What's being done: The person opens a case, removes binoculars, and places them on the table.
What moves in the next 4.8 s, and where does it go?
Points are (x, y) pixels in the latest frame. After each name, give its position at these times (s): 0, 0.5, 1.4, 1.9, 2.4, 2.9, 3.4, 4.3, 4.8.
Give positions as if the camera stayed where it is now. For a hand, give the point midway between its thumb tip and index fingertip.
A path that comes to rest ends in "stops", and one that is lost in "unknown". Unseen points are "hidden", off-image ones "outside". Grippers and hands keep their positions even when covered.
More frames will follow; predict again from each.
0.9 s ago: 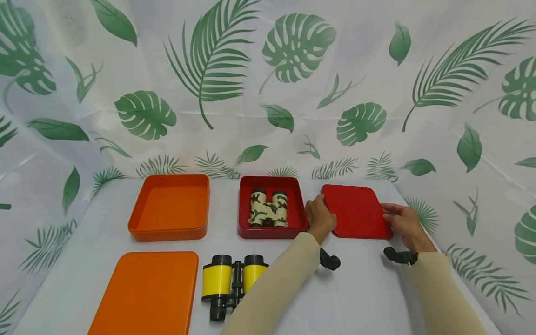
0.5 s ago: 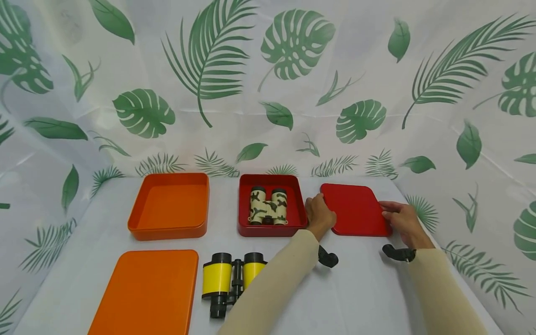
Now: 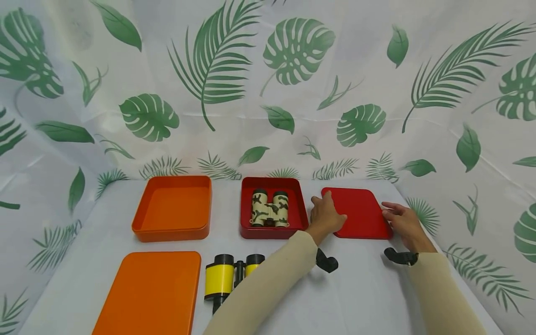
left hand: (347, 204) (351, 196) (321, 185) (289, 180) (275, 193) (272, 201) stops
right hand: (393, 207) (389, 204) (338, 184) (315, 185) (299, 195) (293, 203) stops

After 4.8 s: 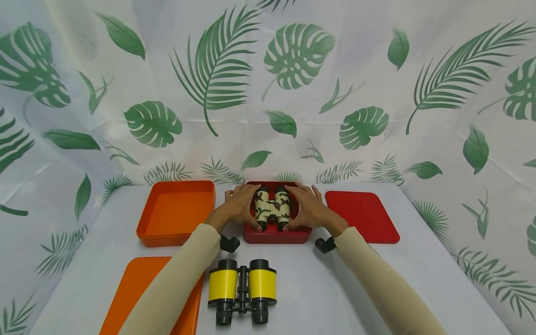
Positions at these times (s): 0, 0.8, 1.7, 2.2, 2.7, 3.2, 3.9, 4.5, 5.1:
camouflage binoculars: (272, 208) (282, 205) (308, 243) (318, 262) (328, 274) (334, 278) (342, 283) stops
left hand: (271, 205) (280, 202) (306, 238) (315, 256) (325, 267) (332, 272) (339, 277) (338, 277) (329, 264)
right hand: (294, 206) (305, 205) (332, 241) (340, 258) (348, 270) (354, 273) (365, 279) (364, 281) (357, 260)

